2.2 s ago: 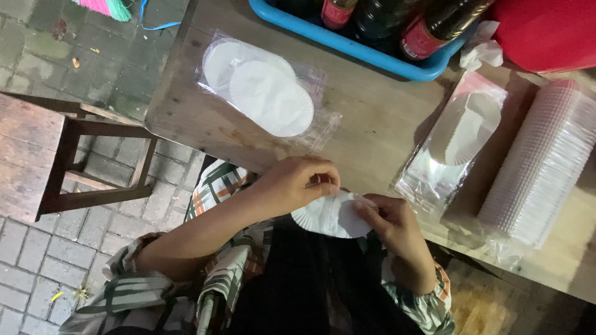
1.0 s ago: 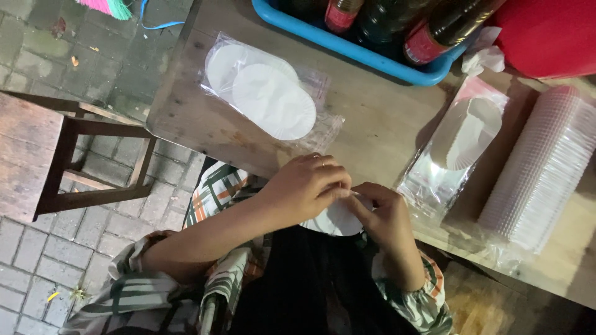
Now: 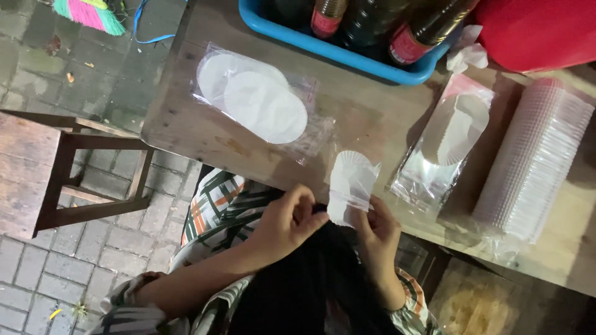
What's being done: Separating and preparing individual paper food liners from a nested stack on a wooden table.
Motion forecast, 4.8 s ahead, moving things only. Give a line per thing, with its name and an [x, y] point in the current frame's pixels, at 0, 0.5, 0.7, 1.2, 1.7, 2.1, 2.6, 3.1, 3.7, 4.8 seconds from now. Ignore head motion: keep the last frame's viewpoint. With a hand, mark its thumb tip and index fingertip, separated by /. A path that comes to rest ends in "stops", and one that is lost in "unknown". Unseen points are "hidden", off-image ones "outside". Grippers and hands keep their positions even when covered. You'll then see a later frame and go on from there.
white paper liner in clear plastic sleeve: [352, 188] [354, 185] [355, 185] [361, 182] [376, 177] [380, 181] [386, 174] [388, 177] [370, 162] [372, 160]
left hand: [327, 217]/[313, 205] [339, 211]/[346, 182] [337, 184]/[339, 191] [348, 200]/[347, 212] [375, 205]/[362, 214] [380, 217]/[374, 229] [386, 218]/[379, 215] [381, 217]/[389, 207] [370, 201]/[368, 198] [378, 214]/[377, 211]
right hand: [359, 208]/[360, 195] [363, 205]/[368, 193] [365, 204]/[369, 191] [378, 199]/[407, 174] [383, 210]/[440, 189] [380, 201]/[441, 178] [390, 220]/[388, 215] [390, 216]/[385, 214] [373, 209]/[372, 186] [372, 209]/[373, 212]

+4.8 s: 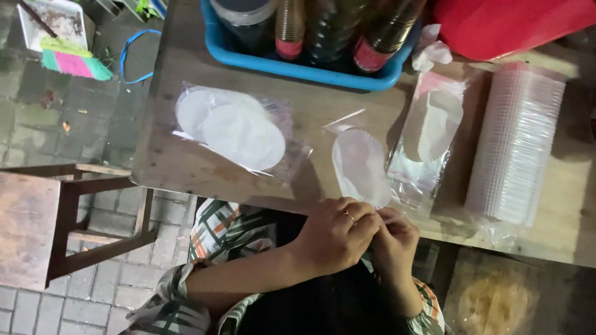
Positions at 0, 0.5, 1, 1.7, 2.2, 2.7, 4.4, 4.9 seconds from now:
white paper liner in clear plastic sleeve: [360, 168] [358, 172] [383, 171] [361, 176] [374, 167] [379, 174] hidden hidden
left hand: [372, 223]/[371, 220] [371, 226]/[369, 223] [376, 231]/[374, 224] [380, 236]/[375, 239] [392, 238]/[396, 230] [386, 263]/[394, 249] [18, 230]/[38, 222] [151, 214]/[155, 219]
right hand: [370, 216]/[371, 218] [372, 217]/[375, 225] [399, 208]/[380, 215] [389, 218]/[377, 224] [411, 245]/[416, 231] [396, 262]/[401, 246] unknown

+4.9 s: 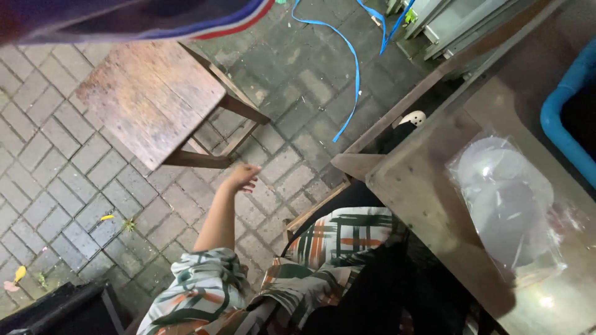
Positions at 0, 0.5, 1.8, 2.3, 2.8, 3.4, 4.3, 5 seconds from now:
white paper liner in clear plastic sleeve: hidden [562, 330] [480, 294] [501, 313] [489, 318] [498, 324] [498, 309] [506, 238]
left hand: [261, 167]/[258, 171] [376, 264]/[381, 247] [455, 284]/[428, 278] [471, 291]/[451, 270] [459, 295]/[451, 261] [485, 313]/[488, 281] [456, 269]/[444, 258] [452, 253]/[533, 257]

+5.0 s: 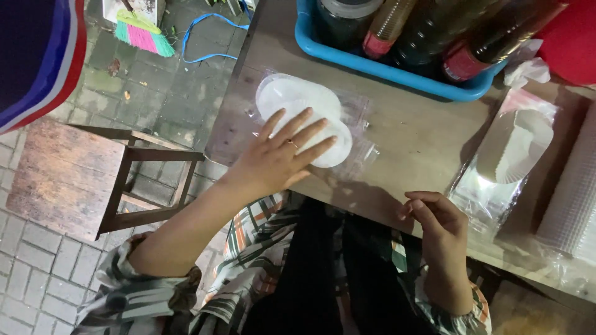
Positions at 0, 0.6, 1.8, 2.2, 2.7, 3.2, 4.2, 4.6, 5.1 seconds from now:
white paper liner in clear plastic sleeve: [312, 136] [312, 108] [312, 112] [311, 108] stops
pile of white liners in clear plastic sleeves: [301, 105] [304, 104] [306, 109] [305, 106] [317, 102] stops
left hand: [304, 171]/[334, 140] [318, 136]/[328, 105] [327, 109]/[322, 78] [339, 122]/[322, 78] [303, 155]/[302, 133] [287, 156]/[283, 135] [311, 151]/[313, 131] [303, 142]/[305, 127] [301, 140]/[302, 125]
right hand: [415, 202]/[408, 193] [417, 204]/[410, 201] [422, 208]/[414, 204] [425, 210]/[418, 205] [499, 161]/[513, 150] [496, 161]/[502, 151] [496, 156]/[505, 149] [502, 157]/[506, 148] [506, 157]/[509, 149]

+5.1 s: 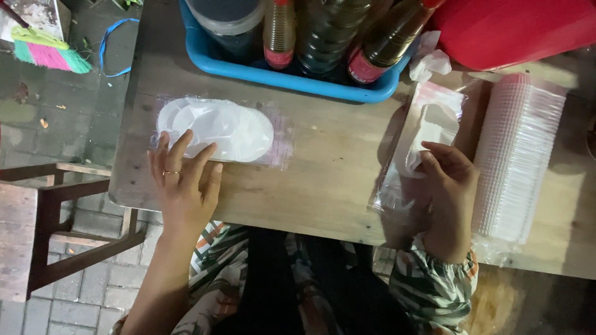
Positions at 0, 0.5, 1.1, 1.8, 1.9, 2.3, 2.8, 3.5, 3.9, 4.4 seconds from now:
white fluted paper liner: hidden [419, 139] [367, 175] [253, 220] [250, 222] [242, 222] [241, 221] [233, 214] [130, 160] [192, 115]
left hand: [220, 165]/[218, 149] [217, 164]/[215, 149] [296, 221]/[304, 182] [250, 199]/[256, 200] [247, 198]/[254, 200] [241, 199]/[246, 200] [239, 199]/[245, 199] [225, 195]/[228, 192] [114, 140]/[122, 139] [167, 87]/[190, 80]
right hand: [422, 152]/[424, 144] [427, 154]/[436, 142] [390, 208]/[396, 201] [370, 224]/[383, 207] [370, 220]/[388, 201] [383, 211]/[384, 198] [381, 219]/[381, 216] [386, 206]/[385, 200] [394, 178]/[399, 168] [353, 115]/[352, 109]

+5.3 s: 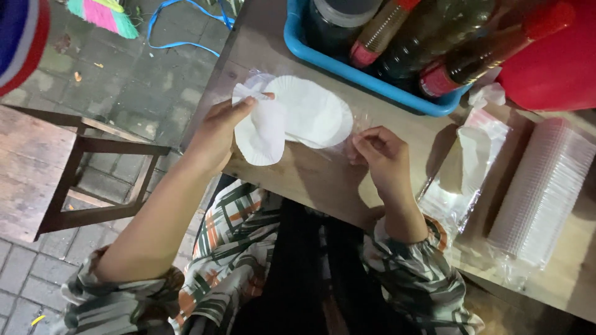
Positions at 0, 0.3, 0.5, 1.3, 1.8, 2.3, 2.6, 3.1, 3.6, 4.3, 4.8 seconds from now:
pile of white liners in clear plastic sleeves: [305, 113] [299, 116] [301, 118] [307, 114] [367, 108] [359, 115] stops
white fluted paper liner: [260, 127] [242, 119] [248, 109] [267, 115] [315, 110] [299, 117] [272, 116] [290, 187] [310, 191] [287, 183] [272, 185]
left hand: [271, 95]/[269, 97] [237, 83]/[222, 84] [241, 66]/[231, 74] [267, 88]/[264, 96] [315, 72]/[322, 83] [307, 79]/[288, 82] [260, 83]/[270, 86] [299, 164]/[303, 146] [317, 166]/[320, 148] [292, 159]/[296, 142] [275, 161]/[282, 143]
right hand: [356, 137]/[356, 138] [377, 138]/[385, 124] [367, 138]/[379, 118] [355, 137]/[373, 109] [402, 140]/[451, 103] [400, 136]/[447, 111] [446, 170]/[495, 153] [465, 189]/[479, 182] [470, 179]/[479, 171] [417, 229]/[424, 218] [415, 221]/[425, 204]

